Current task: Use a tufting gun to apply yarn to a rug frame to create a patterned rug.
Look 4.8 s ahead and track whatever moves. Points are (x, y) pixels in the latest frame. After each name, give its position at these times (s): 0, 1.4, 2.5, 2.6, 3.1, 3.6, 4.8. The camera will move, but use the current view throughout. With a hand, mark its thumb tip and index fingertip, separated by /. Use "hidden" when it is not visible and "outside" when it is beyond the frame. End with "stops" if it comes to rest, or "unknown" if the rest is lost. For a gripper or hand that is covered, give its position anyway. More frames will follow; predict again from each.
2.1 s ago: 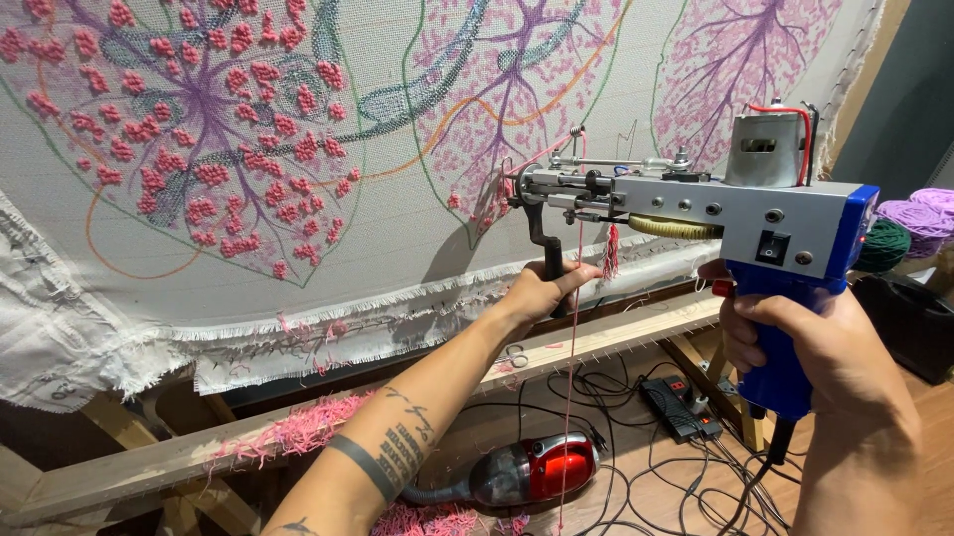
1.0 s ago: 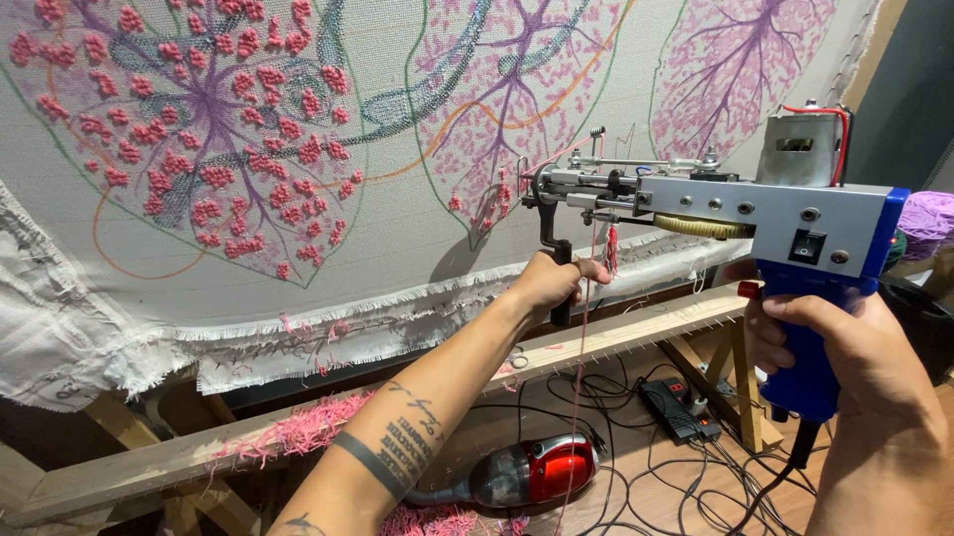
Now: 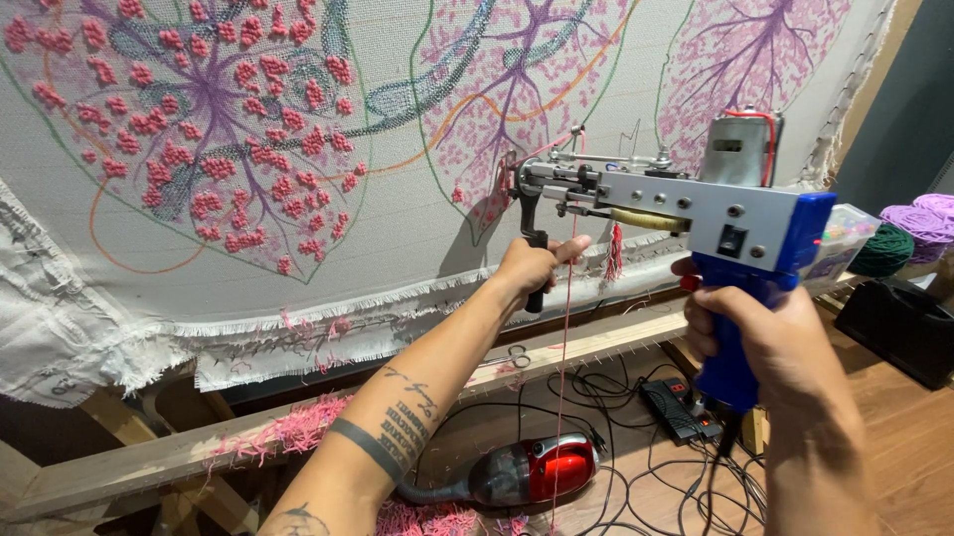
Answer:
blue and silver tufting gun: (704, 217) (727, 211) (724, 217) (709, 215) (651, 219) (664, 216) (743, 220)
left hand: (587, 241)/(577, 264) (572, 224)/(579, 216) (595, 249)/(586, 265) (585, 240)/(581, 253) (529, 228)/(517, 244) (537, 215)/(524, 234) (597, 264)/(602, 268)
right hand: (702, 297)/(696, 282) (719, 290)/(715, 274) (725, 297)/(720, 275) (710, 298)/(711, 273) (651, 291)/(650, 277) (654, 289)/(646, 262) (750, 307)/(725, 273)

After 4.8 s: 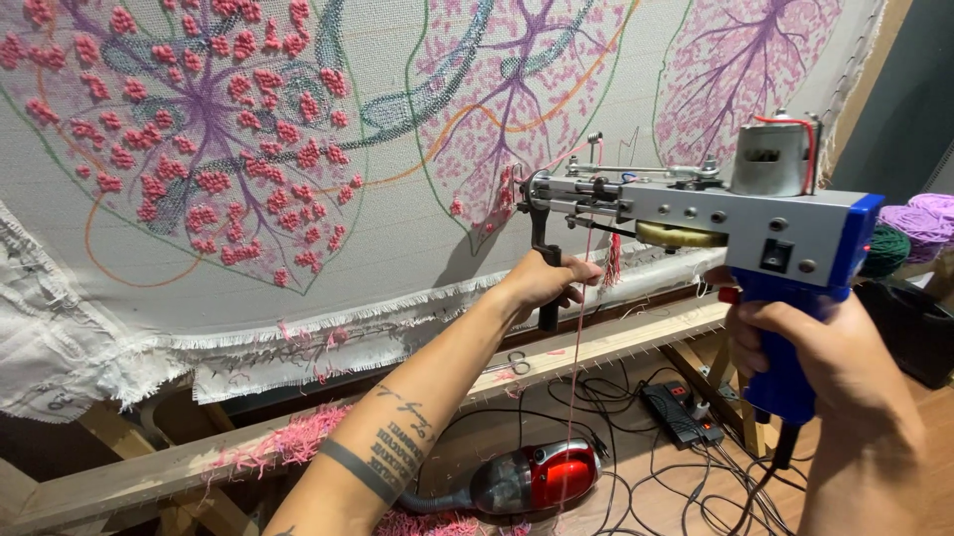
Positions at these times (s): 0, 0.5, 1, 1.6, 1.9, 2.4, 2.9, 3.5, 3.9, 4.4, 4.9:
blue and silver tufting gun: (741, 226) (665, 225) (651, 218) (727, 219) (792, 222) (757, 227) (699, 222) (657, 215) (714, 211) (824, 218) (884, 211)
left hand: (594, 271)/(599, 275) (557, 245)/(547, 259) (537, 232)/(523, 237) (580, 237)/(590, 234) (615, 245)/(628, 252) (607, 265)/(608, 278) (584, 247)/(580, 258) (554, 229)/(544, 251) (575, 225)/(589, 227) (622, 245)/(636, 253) (606, 218)/(589, 239)
right hand: (751, 316)/(723, 281) (663, 302)/(649, 279) (644, 292)/(648, 291) (724, 305)/(715, 279) (794, 319)/(752, 274) (764, 315)/(738, 285) (702, 305)/(690, 272) (651, 290)/(641, 275) (714, 295)/(712, 280) (821, 313)/(785, 281) (864, 316)/(803, 264)

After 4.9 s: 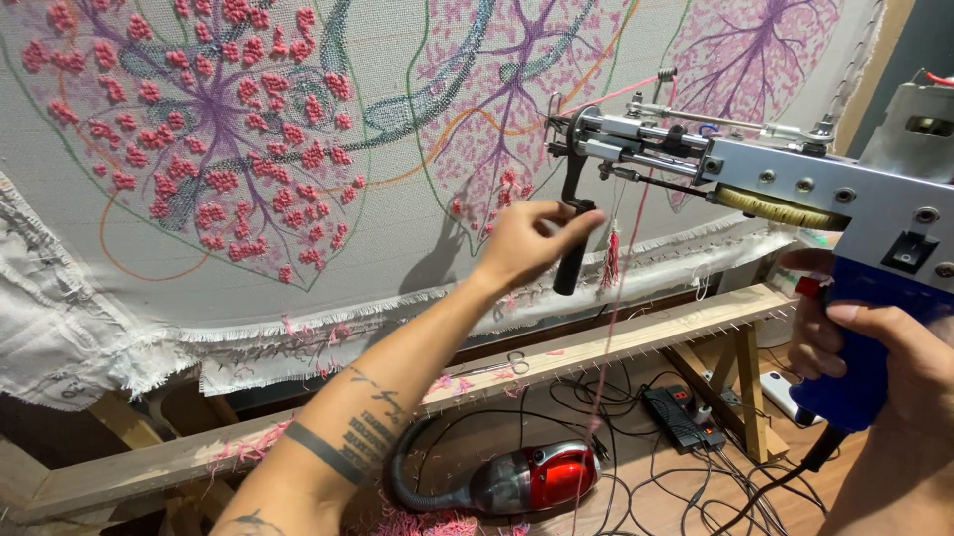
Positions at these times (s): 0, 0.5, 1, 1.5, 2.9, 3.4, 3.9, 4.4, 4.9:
blue and silver tufting gun: (862, 213) (873, 218) (861, 215) (838, 225) (835, 227) (840, 223) (836, 229) (821, 232) (804, 264)
left hand: (598, 219)/(583, 241) (494, 184)/(497, 182) (514, 193)/(494, 186) (497, 189)/(495, 194) (513, 186)/(513, 192) (516, 175)/(508, 173) (492, 138)/(497, 146) (542, 227)/(538, 235) (600, 281)/(611, 282)
right hand: (845, 314)/(788, 264) (849, 317)/(803, 264) (843, 317)/(801, 264) (827, 326)/(783, 271) (824, 328)/(780, 273) (833, 328)/(784, 273) (829, 332)/(785, 275) (821, 323)/(787, 295) (800, 338)/(778, 294)

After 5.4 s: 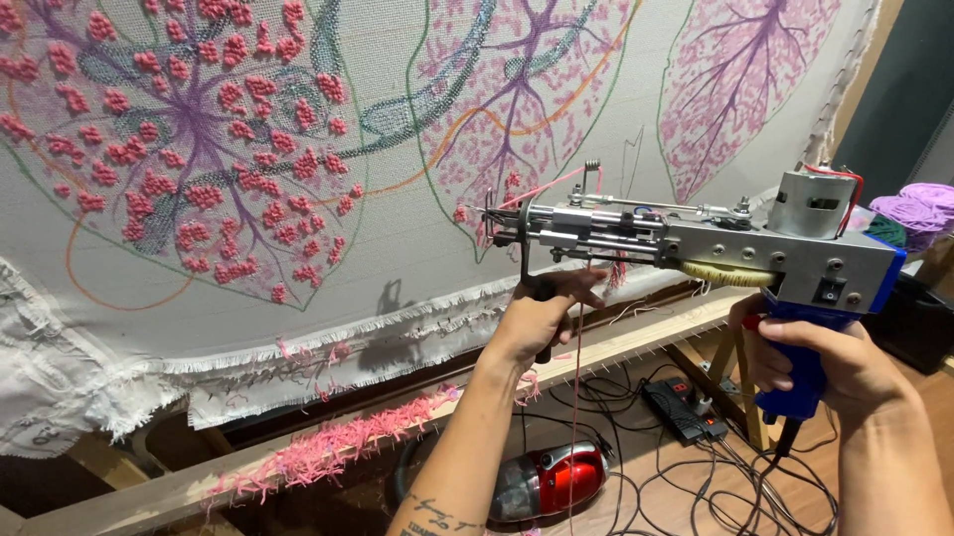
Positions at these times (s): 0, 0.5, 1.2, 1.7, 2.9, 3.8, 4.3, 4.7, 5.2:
blue and silver tufting gun: (794, 265) (804, 265) (816, 256) (843, 249) (730, 251) (752, 245) (663, 230) (665, 227) (798, 227)
left hand: (593, 276)/(606, 275) (598, 279)/(609, 273) (602, 284)/(615, 280) (609, 286)/(610, 285) (549, 261)/(554, 290) (550, 263)/(551, 292) (503, 256)/(501, 246) (505, 249)/(504, 241) (613, 259)/(625, 262)
right hand: (771, 334)/(748, 321) (785, 338)/(748, 323) (803, 330)/(768, 311) (831, 328)/(792, 297) (722, 320)/(725, 295) (749, 317)/(734, 302) (657, 295)/(651, 290) (657, 296)/(652, 281) (794, 309)/(757, 279)

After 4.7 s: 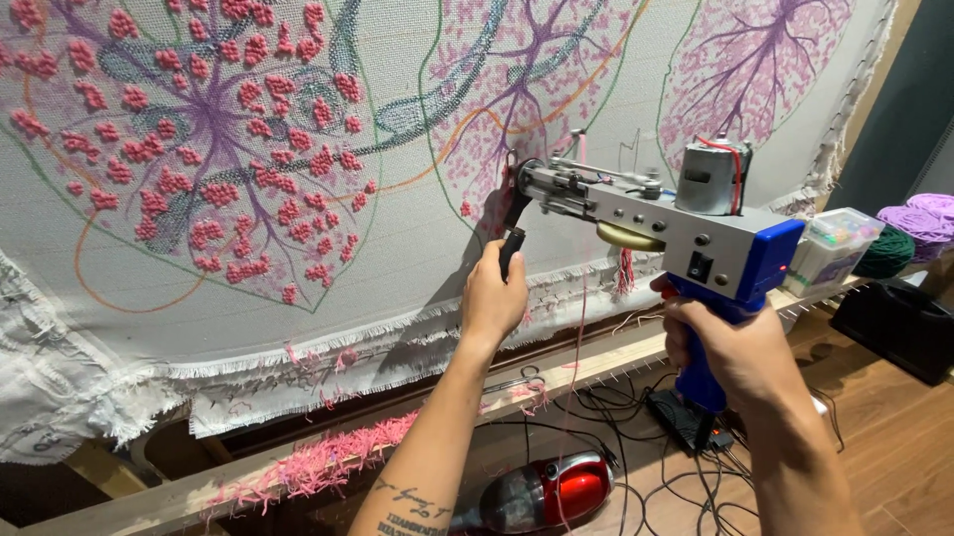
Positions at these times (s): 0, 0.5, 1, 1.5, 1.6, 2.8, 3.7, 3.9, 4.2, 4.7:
blue and silver tufting gun: (678, 240) (815, 241) (879, 250) (928, 242) (936, 240) (896, 247) (840, 248) (832, 245) (814, 247) (744, 244)
left hand: (514, 260)/(512, 251) (625, 271)/(636, 274) (640, 295)/(645, 302) (650, 271)/(651, 277) (645, 249)/(619, 275) (505, 185)/(518, 185) (640, 273)/(647, 260) (634, 273)/(646, 268) (638, 281)/(636, 293) (611, 260)/(604, 260)
right hand: (671, 309)/(665, 294) (813, 324)/(773, 293) (873, 341)/(811, 295) (915, 342)/(838, 288) (913, 336)/(841, 287) (891, 350)/(844, 302) (856, 346)/(810, 317) (845, 342)/(808, 312) (829, 341)/(790, 312) (754, 330)/(745, 305)

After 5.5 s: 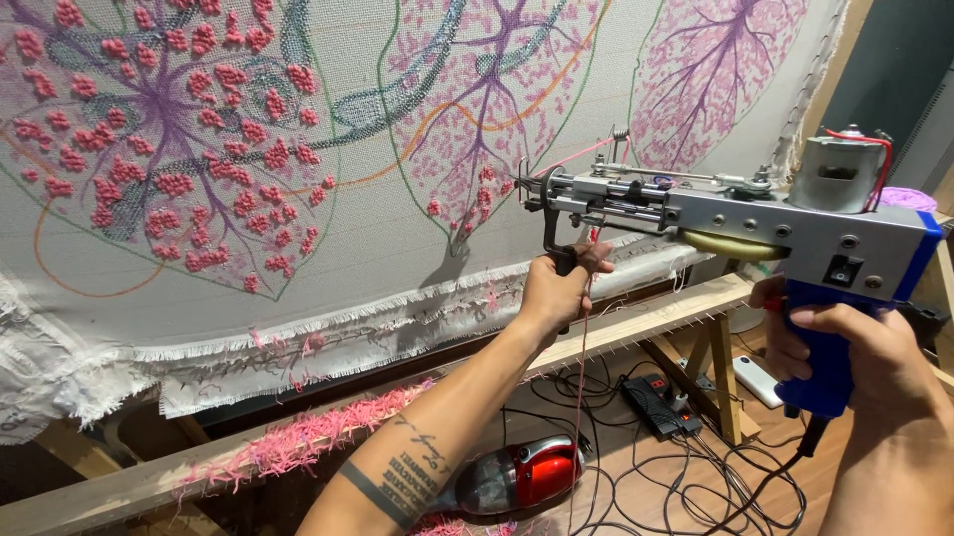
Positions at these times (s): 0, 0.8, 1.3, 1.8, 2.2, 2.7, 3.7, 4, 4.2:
blue and silver tufting gun: (803, 243) (726, 225) (680, 218) (644, 218) (707, 222) (716, 221) (618, 225) (624, 220) (667, 215)
left hand: (603, 250)/(608, 254) (570, 239)/(570, 245) (550, 236)/(548, 245) (526, 237)/(513, 256) (541, 257)/(546, 255) (555, 247)/(552, 259) (492, 231)/(495, 250) (494, 225)/(496, 243) (531, 234)/(530, 238)
right hand: (805, 320)/(757, 296) (734, 298)/(735, 299) (681, 293)/(668, 283) (644, 286)/(637, 283) (718, 298)/(708, 286) (722, 297)/(704, 282) (617, 290)/(624, 285) (628, 287)/(615, 273) (668, 289)/(655, 265)

